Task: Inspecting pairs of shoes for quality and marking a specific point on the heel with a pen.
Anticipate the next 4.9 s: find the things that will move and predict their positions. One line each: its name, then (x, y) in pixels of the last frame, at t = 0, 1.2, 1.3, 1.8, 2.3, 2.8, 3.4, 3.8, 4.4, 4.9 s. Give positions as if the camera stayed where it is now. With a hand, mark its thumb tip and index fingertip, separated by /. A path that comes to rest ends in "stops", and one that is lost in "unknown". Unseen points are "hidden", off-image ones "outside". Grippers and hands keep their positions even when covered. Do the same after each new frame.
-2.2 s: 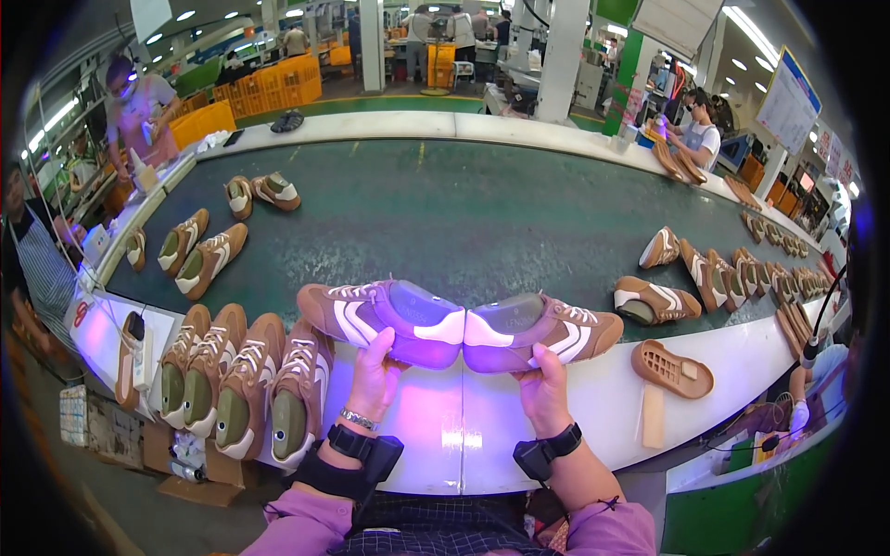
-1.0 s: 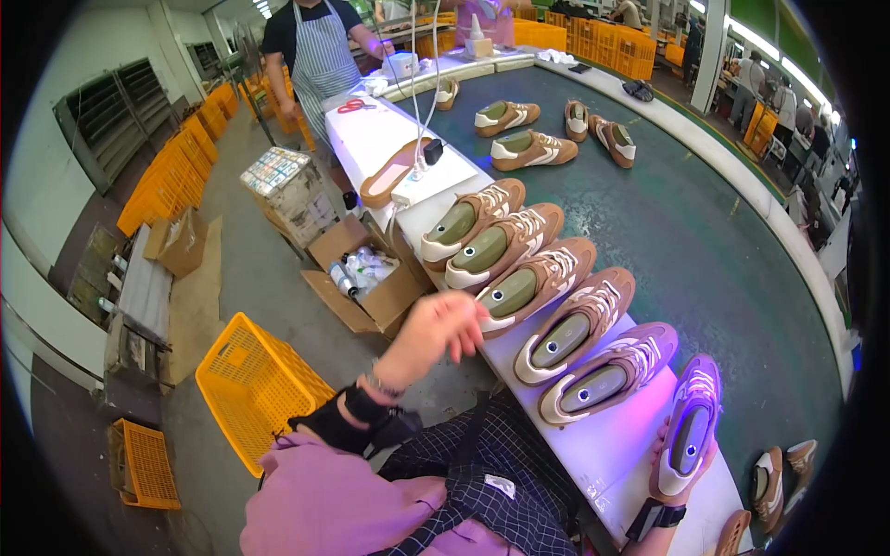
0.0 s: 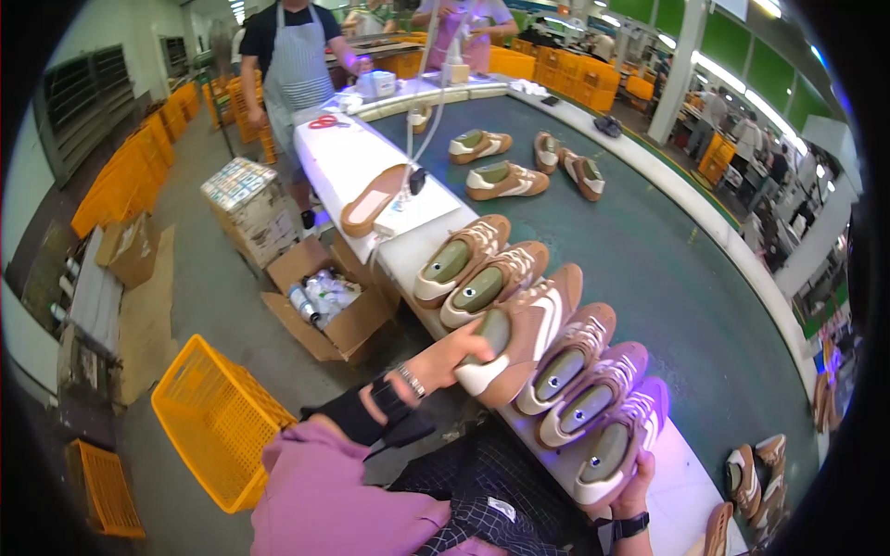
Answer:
brown sneaker with white stripes: (622, 441) (718, 410) (731, 411) (704, 420) (705, 419) (709, 420) stops
brown sneaker with white stripes: (521, 335) (663, 305) (670, 308) (633, 350) (635, 360) (640, 341) (644, 341) (643, 342) stops
left hand: (492, 353)/(515, 320) (627, 382)/(645, 318) (636, 382)/(653, 318) (628, 350)/(640, 346) (642, 342)/(653, 345) (647, 340)/(650, 334) (652, 339)/(654, 335) (652, 340)/(654, 335) stops
right hand: (646, 449)/(621, 430) (705, 437)/(688, 402) (717, 436)/(699, 397) (687, 431)/(670, 406) (704, 428)/(697, 413) (710, 432)/(704, 415) stops

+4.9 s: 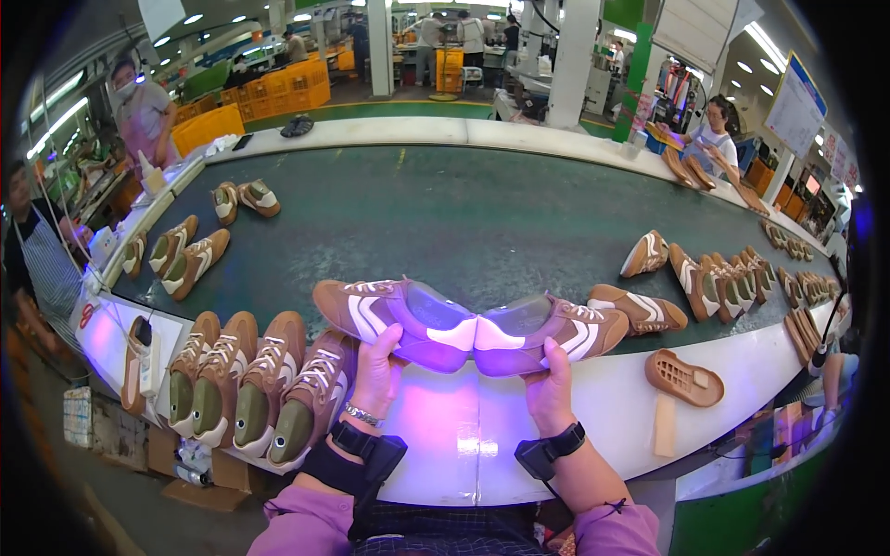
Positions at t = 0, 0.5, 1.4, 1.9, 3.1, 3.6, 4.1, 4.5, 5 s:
brown sneaker with white stripes: (548, 335) (519, 352) (500, 354) (331, 183) (307, 194) stops
brown sneaker with white stripes: (396, 322) (399, 301) (238, 269) stops
brown sneaker with white stripes: (640, 310) (640, 310) (640, 310) (640, 310) (565, 307) (497, 438) (526, 432) (524, 419) (436, 355)
left hand: (397, 328)/(398, 310) (363, 302)/(398, 284) (416, 317)/(431, 320) (372, 322)/(396, 322) (393, 323)/(399, 327) (418, 337)/(425, 329) (456, 353)/(457, 344) (524, 418)/(534, 396) (378, 341)/(409, 332)
right hand: (552, 342)/(540, 328) (547, 347)/(516, 334) (512, 339)/(480, 342) (328, 202)/(325, 212) (580, 345)/(577, 296) (529, 421)/(486, 389) (558, 353)/(539, 327) (528, 359)/(540, 337) (475, 382)/(393, 394)

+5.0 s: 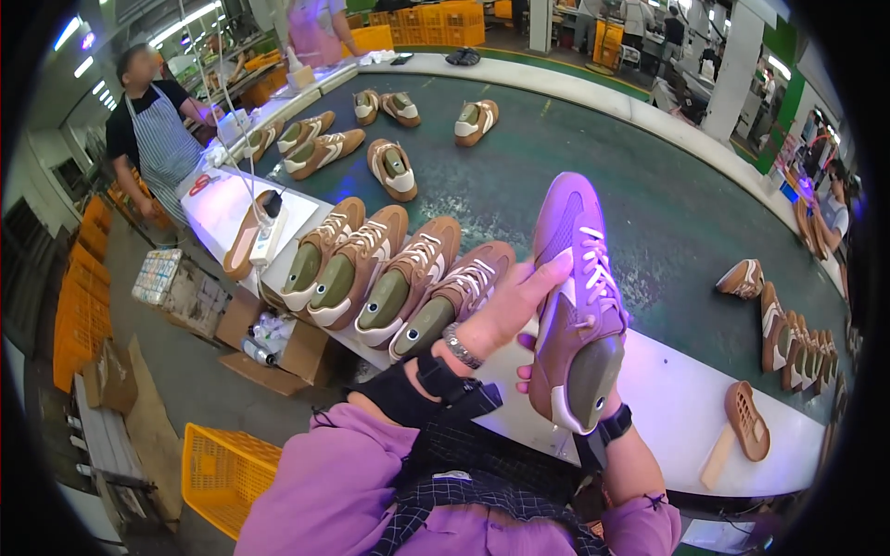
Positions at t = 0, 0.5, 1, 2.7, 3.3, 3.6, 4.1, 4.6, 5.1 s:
brown sneaker with white stripes: (456, 296) (473, 292) (495, 329) (554, 257) (554, 255) (553, 258) (566, 274) (485, 310) (421, 288)
brown sneaker with white stripes: (576, 302) (594, 306) (624, 303) (678, 310) (674, 308) (676, 315) (649, 308) (605, 328) (595, 329)
left hand: (565, 259)/(584, 263) (479, 332)/(452, 293) (503, 329)/(504, 322) (533, 244)/(547, 244) (532, 245)/(547, 246) (532, 247)/(546, 246) (541, 252)/(558, 248) (464, 292)/(501, 290) (376, 373)/(393, 386)
right hand: (625, 329)/(543, 320) (638, 319)/(569, 314) (657, 313)/(592, 301) (681, 317)/(670, 301) (677, 316)/(665, 301) (676, 320)/(664, 304) (675, 319)/(664, 293) (640, 314)/(592, 313) (632, 319)/(585, 321)

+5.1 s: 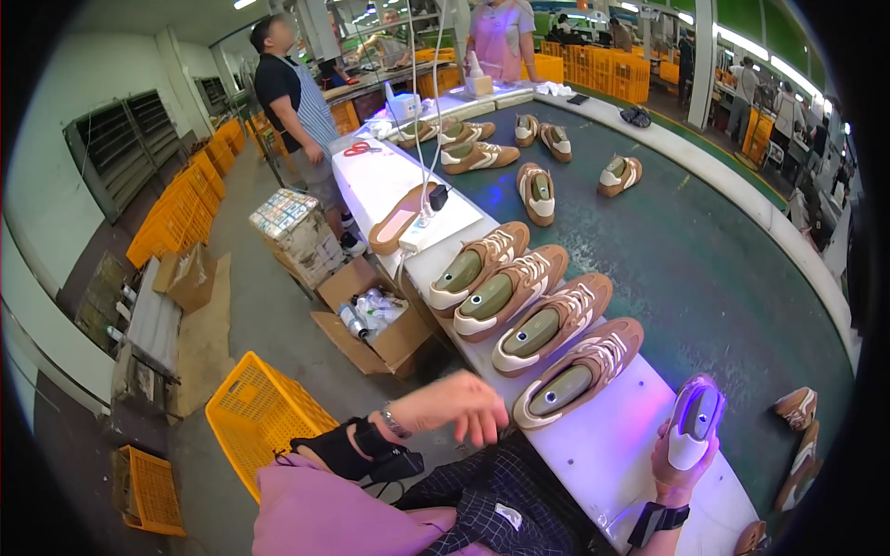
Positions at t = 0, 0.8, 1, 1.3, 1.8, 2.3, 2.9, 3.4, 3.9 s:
brown sneaker with white stripes: (693, 425) (664, 428) (647, 427) (615, 409) (661, 402) (716, 445) (721, 431) (740, 411) (737, 427)
brown sneaker with white stripes: (510, 291) (520, 295) (519, 292) (489, 304) (617, 354) (702, 393) (692, 383) (664, 327) (667, 339)
left hand: (498, 395)/(504, 412) (506, 319)/(488, 293) (495, 314)/(502, 281) (440, 351)/(466, 305) (555, 427)/(578, 335) (680, 416)/(701, 370) (687, 373)/(698, 382) (660, 323)/(664, 318) (662, 332)/(666, 329)
right hand: (719, 427)/(683, 415) (689, 437)/(657, 424) (669, 436)/(642, 415) (630, 417)/(607, 402) (680, 424)/(652, 400) (713, 476)/(707, 427) (736, 447)/(724, 424) (750, 426)/(747, 409) (746, 436)/(739, 419)

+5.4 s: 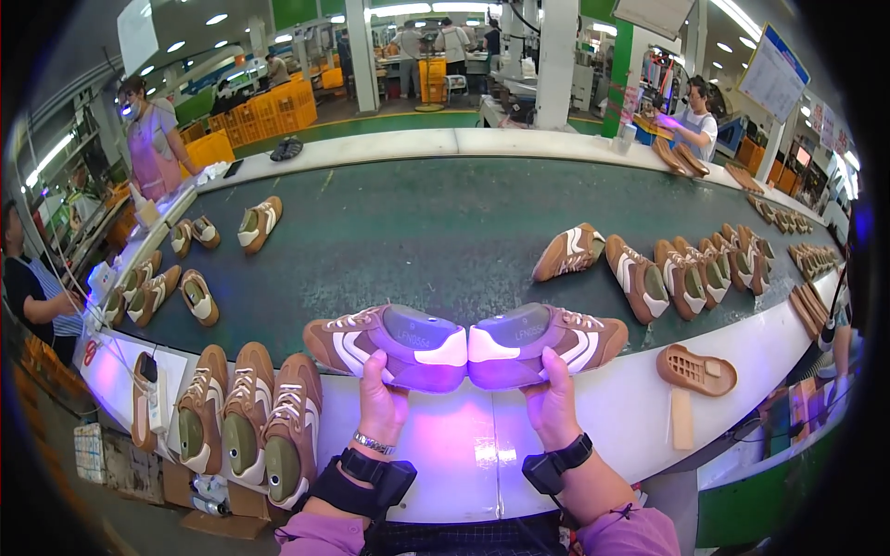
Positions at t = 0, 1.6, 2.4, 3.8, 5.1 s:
brown sneaker with white stripes: (545, 346) (544, 347) hidden (526, 365) (382, 193)
brown sneaker with white stripes: (388, 347) (394, 347) hidden (431, 359) (284, 298)

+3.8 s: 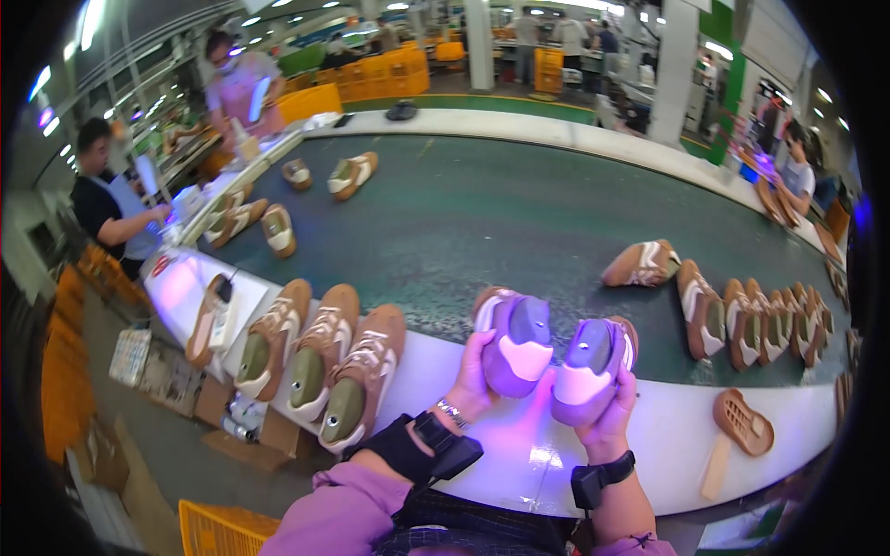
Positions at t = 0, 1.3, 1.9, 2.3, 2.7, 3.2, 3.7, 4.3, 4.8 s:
brown sneaker with white stripes: (594, 368) (492, 171) (465, 182) stops
brown sneaker with white stripes: (641, 264) (641, 264) (632, 259) (608, 262) (554, 349) (507, 346) (542, 349) (524, 388) (527, 396)
brown sneaker with white stripes: (512, 339) (376, 250) stops
left hand: (490, 328)/(518, 323) (440, 301)/(457, 305) (461, 310)/(470, 314) (471, 308)/(477, 309) (536, 360)/(568, 360) (503, 312)/(543, 318) (510, 328)/(552, 339) (335, 368)/(364, 359) (233, 392)/(275, 390)
right hand: (625, 363)/(597, 343) (493, 180)/(483, 195) (607, 268)/(605, 262) (608, 257)/(621, 244) (609, 263)/(610, 272) (559, 331)/(536, 327) (574, 352)/(549, 353) (600, 347)/(534, 348) (599, 350)/(542, 349)

